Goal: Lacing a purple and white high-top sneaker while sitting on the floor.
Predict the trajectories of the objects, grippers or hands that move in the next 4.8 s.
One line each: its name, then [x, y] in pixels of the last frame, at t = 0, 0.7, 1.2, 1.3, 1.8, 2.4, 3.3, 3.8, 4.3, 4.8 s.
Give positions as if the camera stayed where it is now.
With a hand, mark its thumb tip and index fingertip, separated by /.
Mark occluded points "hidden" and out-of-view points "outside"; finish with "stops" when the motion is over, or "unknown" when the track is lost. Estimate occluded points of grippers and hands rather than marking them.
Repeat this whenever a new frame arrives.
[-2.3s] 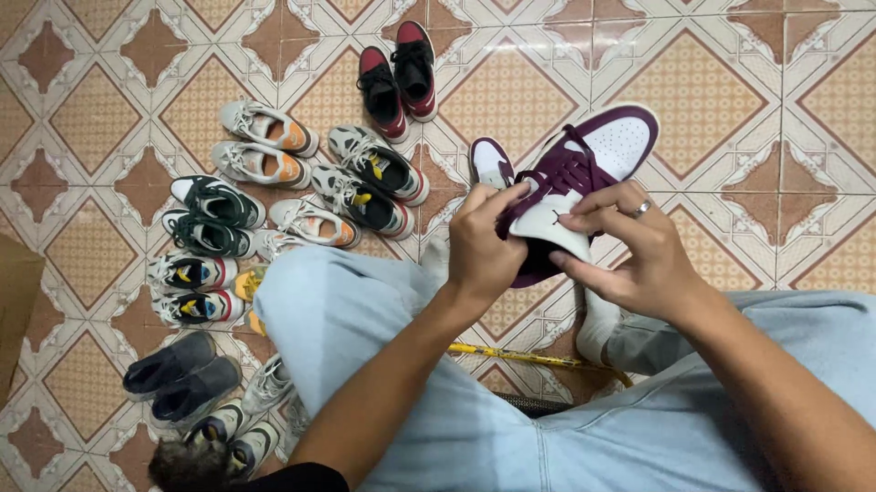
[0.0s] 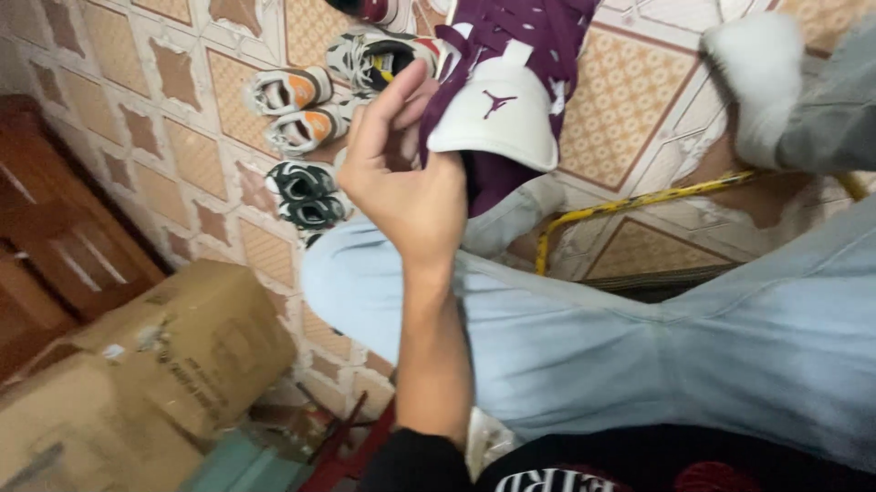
purple and white high-top sneaker: [509, 68] [493, 95] [435, 48] [421, 51] outside outside [422, 37] [440, 25] [469, 24] [450, 29]
left hand: [449, 95]/[414, 64] [443, 91]/[406, 62] [386, 104]/[362, 91] [390, 112]/[363, 101] [370, 98]/[365, 98] [433, 77]/[404, 53] [397, 123]/[378, 108] [404, 129]/[412, 133] [412, 122]/[412, 138] [393, 114]/[388, 133]

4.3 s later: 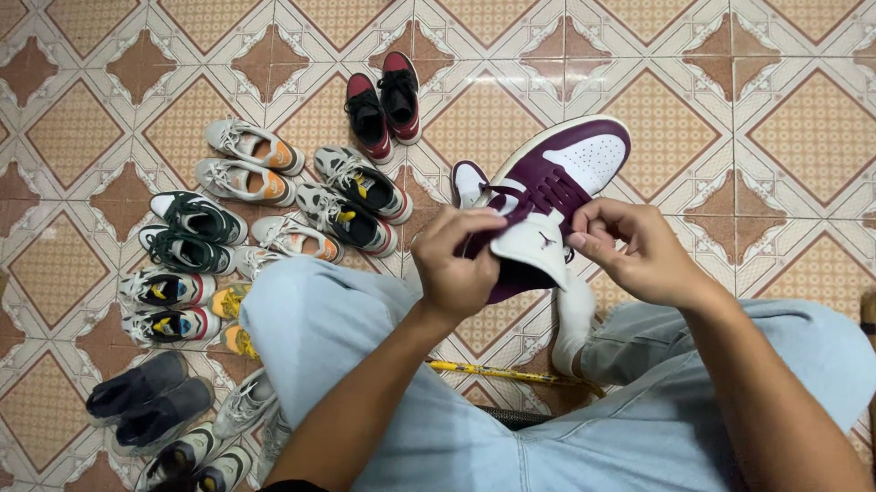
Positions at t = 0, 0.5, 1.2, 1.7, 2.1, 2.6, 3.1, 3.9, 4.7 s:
purple and white high-top sneaker: [547, 202] [542, 199] [550, 202] [542, 217] [536, 234] [538, 225] [544, 208] [543, 229] [548, 229]
left hand: [501, 224]/[508, 230] [496, 214]/[498, 221] [505, 233]/[521, 248] [514, 237]/[522, 253] [497, 240]/[518, 233] [502, 248]/[524, 249] [525, 244]/[521, 228] [521, 242]/[519, 244] [521, 233]/[518, 237]
right hand: [575, 239]/[574, 236] [568, 230]/[565, 221] [561, 228]/[558, 215] [549, 244]/[552, 232] [547, 241]/[538, 230] [543, 234]/[542, 227] [539, 236]/[536, 232] [535, 257]/[541, 241] [575, 214]/[579, 214]

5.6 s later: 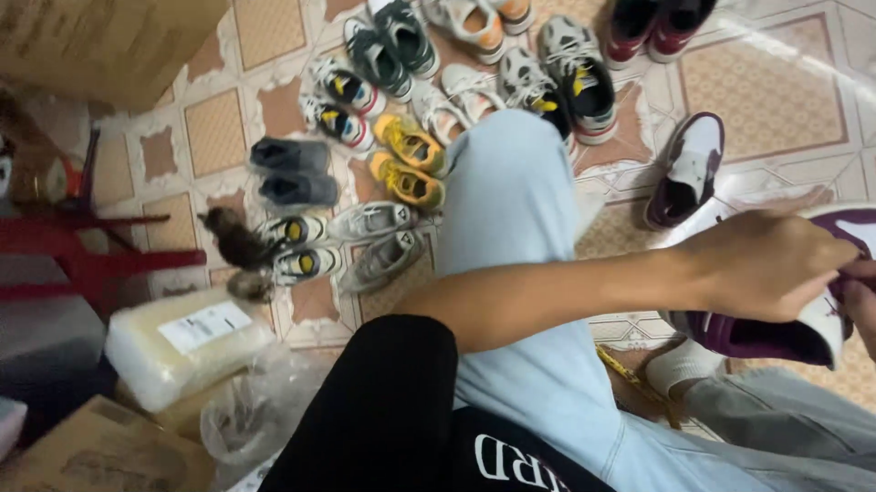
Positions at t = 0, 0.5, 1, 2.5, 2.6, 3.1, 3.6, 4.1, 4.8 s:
purple and white high-top sneaker: [794, 301] [803, 320] [802, 356] [777, 340] [767, 343] [749, 355] [752, 330] [830, 347] outside
left hand: [826, 266]/[824, 277] [847, 275]/[843, 274] [772, 342]/[800, 308] [748, 308]/[743, 297] [748, 310]/[740, 300] [727, 315]/[733, 303] [724, 298]/[729, 289] [773, 305]/[779, 304] outside

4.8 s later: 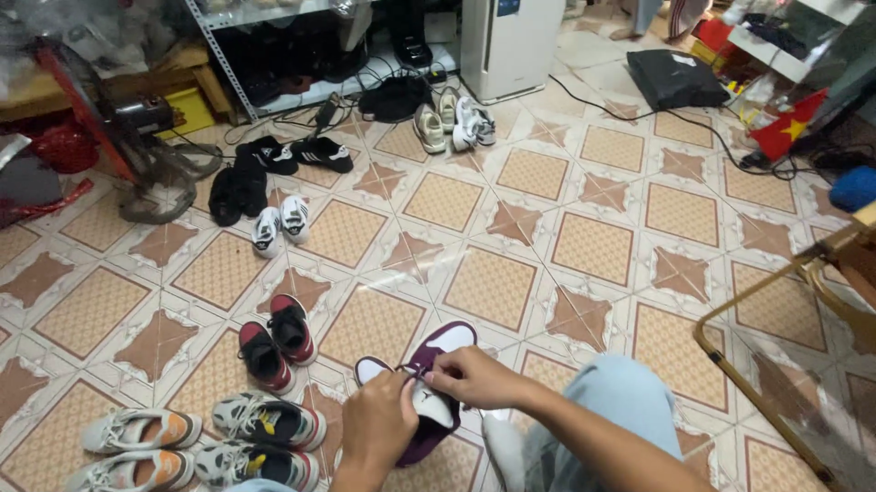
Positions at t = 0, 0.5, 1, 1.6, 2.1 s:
purple and white high-top sneaker: [433, 387] [430, 396] [443, 420] [440, 422] [382, 369]
left hand: [409, 389]/[409, 387] [410, 400]/[405, 403] [414, 427]/[413, 421] [406, 425]/[406, 418] [348, 370]/[349, 364]
right hand: [426, 379]/[450, 391] [432, 386]/[461, 399] [439, 411]/[446, 420] [433, 418]/[457, 432] [502, 370]/[504, 389]

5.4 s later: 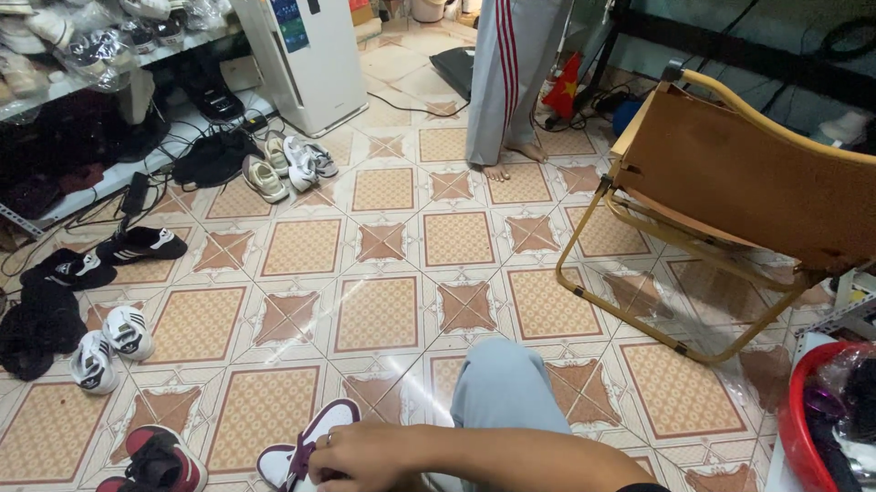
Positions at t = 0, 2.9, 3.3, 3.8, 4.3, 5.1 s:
purple and white high-top sneaker: [319, 448] [315, 434] [316, 430] [301, 458] [289, 473] [298, 490]
right hand: [324, 487]/[320, 482] [338, 435]/[336, 422] [333, 425]/[323, 418] [313, 443]/[303, 445] [307, 474]/[331, 459] [309, 472]/[326, 462]

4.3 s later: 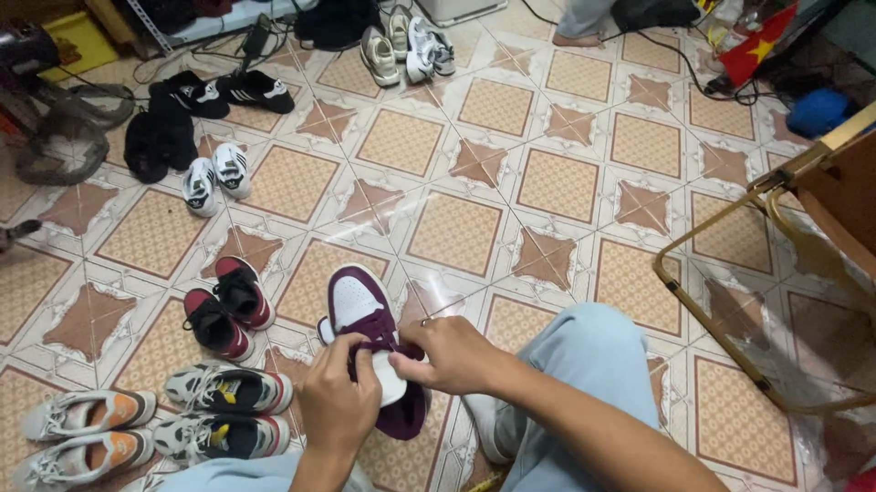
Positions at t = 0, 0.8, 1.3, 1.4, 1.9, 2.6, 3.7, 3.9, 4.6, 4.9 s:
purple and white high-top sneaker: [375, 353] [375, 369] [360, 389] [360, 386] [387, 353] [381, 357] [399, 331] [394, 349] [382, 360] [398, 326]
left hand: [362, 352]/[364, 342] [385, 368]/[376, 388] [377, 372]/[373, 392] [377, 372]/[379, 391] [363, 387]/[357, 410] [390, 359]/[390, 364] [381, 373]/[371, 374] [395, 361]/[389, 343] [383, 358]/[387, 369] [356, 363]/[361, 380]
right hand: [393, 361]/[414, 356] [391, 359]/[407, 356] [384, 378]/[402, 364] [388, 383]/[401, 365] [421, 334]/[422, 337] [414, 349]/[422, 347] [432, 324]/[443, 327] [418, 343]/[435, 346] [403, 354]/[424, 357] [426, 314]/[435, 315]

